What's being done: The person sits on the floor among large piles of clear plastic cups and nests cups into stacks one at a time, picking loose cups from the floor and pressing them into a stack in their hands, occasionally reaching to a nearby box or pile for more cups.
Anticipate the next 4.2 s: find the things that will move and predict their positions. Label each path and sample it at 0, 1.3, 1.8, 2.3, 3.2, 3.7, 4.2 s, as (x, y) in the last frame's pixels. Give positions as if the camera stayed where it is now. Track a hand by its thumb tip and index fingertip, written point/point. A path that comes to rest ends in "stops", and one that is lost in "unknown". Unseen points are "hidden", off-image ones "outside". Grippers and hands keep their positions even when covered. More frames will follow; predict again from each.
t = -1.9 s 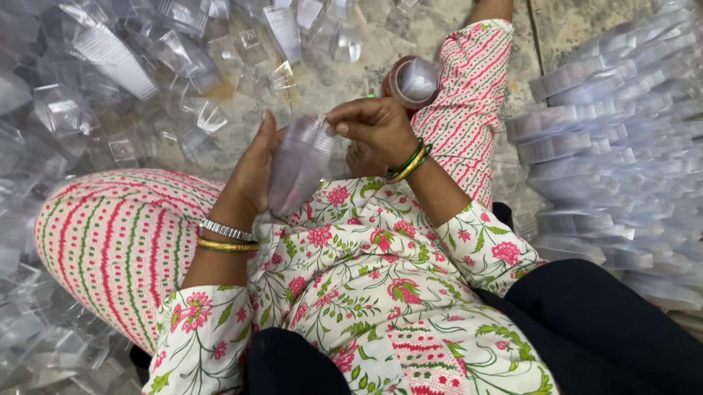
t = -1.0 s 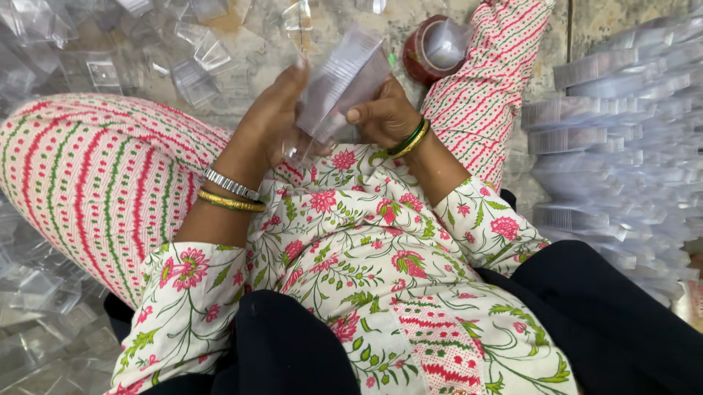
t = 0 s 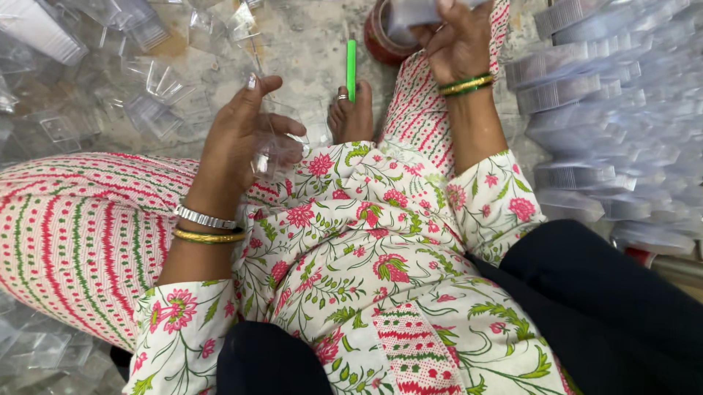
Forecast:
tall stack of clear plastic cups: (423, 11) (454, 10) (436, 3) (255, 60) (266, 113) (242, 107) (277, 128)
single clear plastic cup: (270, 157) (291, 142) (291, 142) hidden hidden hidden hidden
left hand: (252, 81)/(279, 82) (220, 75)/(231, 59) (234, 74)/(233, 49) (201, 99)/(217, 40) (213, 89)/(240, 39) (159, 70)/(230, 42) (244, 81)/(270, 67)
right hand: (437, 8)/outside outside (413, 4)/outside (285, 72)/(294, 8) (306, 90)/(277, 42) (298, 104)/(293, 97) (304, 98)/(289, 64)

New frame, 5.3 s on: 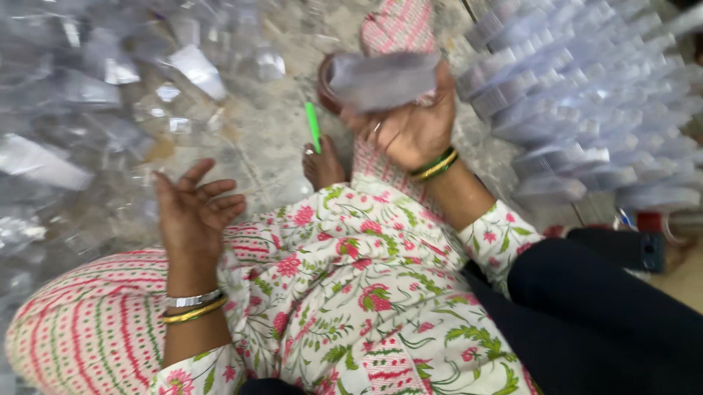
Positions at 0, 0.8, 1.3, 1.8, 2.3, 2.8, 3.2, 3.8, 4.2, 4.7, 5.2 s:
tall stack of clear plastic cups: (387, 80) (481, 66) hidden hidden hidden hidden hidden hidden hidden hidden hidden
stack of nested clear plastic cups: hidden hidden hidden hidden hidden hidden (243, 125) (243, 125) (246, 117) (257, 133) (259, 147)
single clear plastic cup: hidden hidden hidden hidden hidden (225, 137) (235, 166) (359, 66) (353, 69) stops
left hand: (152, 176)/(210, 163) (169, 181)/(189, 172) (61, 179)/(79, 159) (134, 171)/(125, 159) (134, 161)/(125, 148) (177, 143)/(180, 143) (232, 162)/(240, 163) (243, 185)/(219, 176) (219, 160)/(202, 153) (262, 165)/(239, 126) (272, 174)/(244, 130)
right hand: (453, 69)/(380, 65) (504, 72)/(497, 75) (436, 41)/(448, 27) (210, 86)/(194, 47) (266, 135)/(249, 116) (266, 151)/(246, 120) (273, 163)/(250, 135) (363, 70)/(365, 59) (264, 134)/(242, 93) (273, 145)/(267, 104) (281, 141)/(275, 124)

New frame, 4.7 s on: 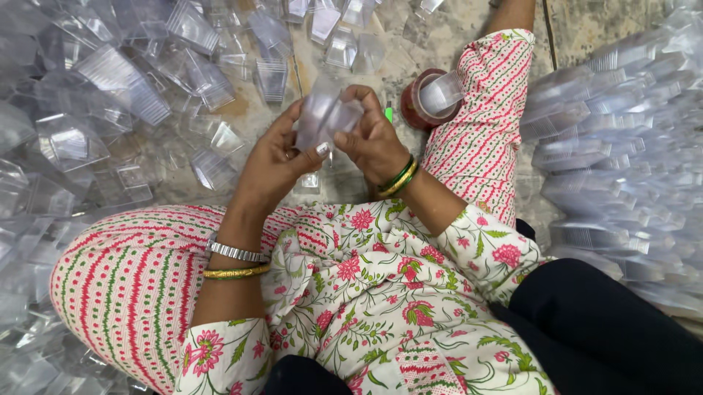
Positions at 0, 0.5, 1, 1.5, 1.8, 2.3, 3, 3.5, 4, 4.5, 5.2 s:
stack of nested clear plastic cups: (325, 118) (324, 133) (323, 135) (317, 127) (315, 125) (312, 130) (317, 131) (336, 126) (341, 115) (333, 118) (331, 132)
left hand: (321, 151)/(308, 106) (327, 164)/(316, 113) (331, 167)/(317, 115) (326, 162)/(299, 103) (325, 162)/(290, 93) (319, 164)/(296, 106) (324, 162)/(304, 102) (334, 163)/(324, 111) (336, 162)/(303, 93) (331, 154)/(280, 77) (328, 164)/(273, 107)
right hand: (337, 136)/(343, 94) (348, 135)/(346, 115) (345, 137)/(340, 123) (358, 130)/(349, 114) (375, 119)/(371, 105) (380, 119)/(385, 106) (352, 145)/(348, 117) (361, 129)/(358, 114) (372, 117)/(369, 103) (358, 127)/(358, 109) (355, 138)/(358, 117)

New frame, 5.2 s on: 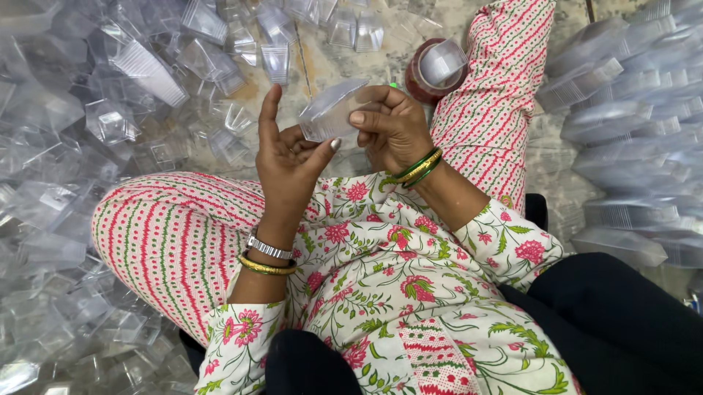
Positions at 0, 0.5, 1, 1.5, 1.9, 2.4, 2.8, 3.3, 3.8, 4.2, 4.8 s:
stack of nested clear plastic cups: (335, 111) (340, 104) (355, 99) (353, 101) (347, 166) (421, 81) (388, 100) (350, 121) (336, 130) (337, 133) (333, 146)
single clear plastic cup: hidden hidden (303, 135) (311, 135) (310, 131) (322, 132) (322, 132) hidden hidden hidden hidden
left hand: (331, 140)/(278, 89) (321, 142)/(295, 103) (311, 147)/(284, 109) (317, 151)/(297, 107) (297, 145)/(279, 107) (286, 137)/(273, 107) (296, 140)/(288, 116) (340, 167)/(325, 109) (338, 160)/(321, 111) (338, 159)/(326, 119) (338, 155)/(330, 118)
right hand: (360, 116)/(363, 95) (367, 109)/(374, 91) (372, 113)/(379, 90) (367, 117)/(375, 96) (356, 160)/(340, 111) (416, 98)/(429, 59) (388, 112)/(402, 67) (368, 126)/(370, 86) (358, 137)/(356, 99) (359, 134)/(357, 101) (358, 135)/(346, 123)

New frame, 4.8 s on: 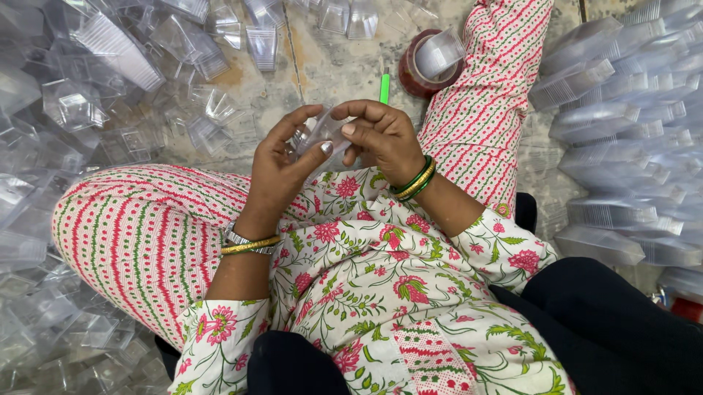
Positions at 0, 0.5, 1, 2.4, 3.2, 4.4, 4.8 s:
stack of nested clear plastic cups: (322, 138) (317, 138) (300, 155) (170, 93) (209, 95) (269, 123) (271, 130)
short stack of clear plastic cups: (261, 47) (261, 47) (261, 47) (261, 47) (261, 47) (271, 43) (302, 85)
left hand: (328, 148)/(320, 109) (325, 150)/(308, 119) (314, 155)/(307, 121) (110, 89)/(127, 70) (154, 73)/(172, 69) (263, 92)/(256, 90) (263, 87)/(261, 93)
right hand: (349, 128)/(337, 114) (355, 121)/(343, 107) (344, 141)/(327, 132) (339, 88)/(321, 71) (346, 107)/(348, 103) (279, 38)/(273, 13) (324, 99)/(327, 83)

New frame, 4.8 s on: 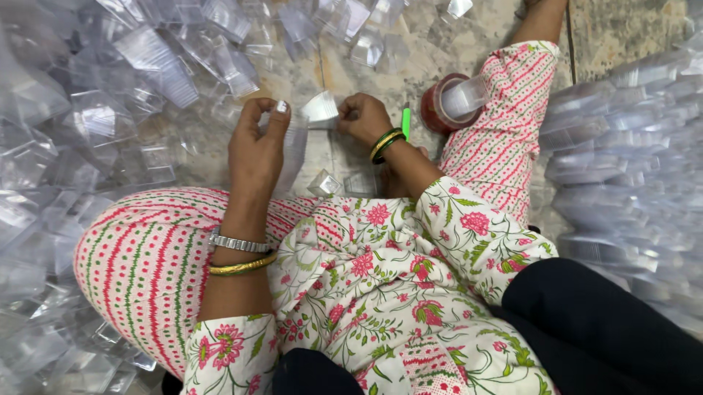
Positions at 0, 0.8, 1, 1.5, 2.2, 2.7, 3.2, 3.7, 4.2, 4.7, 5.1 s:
stack of nested clear plastic cups: (286, 151) (296, 158) (304, 145) (321, 150) (299, 143) (288, 138) (266, 124) (256, 117) (255, 117) (244, 118) (241, 128)
short stack of clear plastic cups: (320, 109) (334, 115) (339, 118) hidden hidden hidden hidden hidden hidden hidden hidden
single clear plastic cup: hidden hidden hidden hidden (362, 104) (353, 141) stops
left hand: (284, 108)/(279, 113) (314, 143)/(302, 116) (325, 148)/(314, 103) (331, 153)/(329, 113) (304, 120)/(301, 92) (248, 85)/(288, 83) (236, 86)/(259, 71) (223, 82)/(237, 69) (227, 82)/(227, 65) (218, 92)/(216, 76) (225, 105)/(219, 89)
right hand: (332, 122)/(335, 107) (351, 126)/(353, 114) (353, 130)/(354, 117) (357, 123)/(353, 119) (379, 102)/(377, 102) (358, 136)/(355, 125) (369, 161)/(375, 155) (357, 168)/(356, 166) (343, 162)/(332, 152) (378, 114)/(376, 106) (370, 78)/(372, 62)

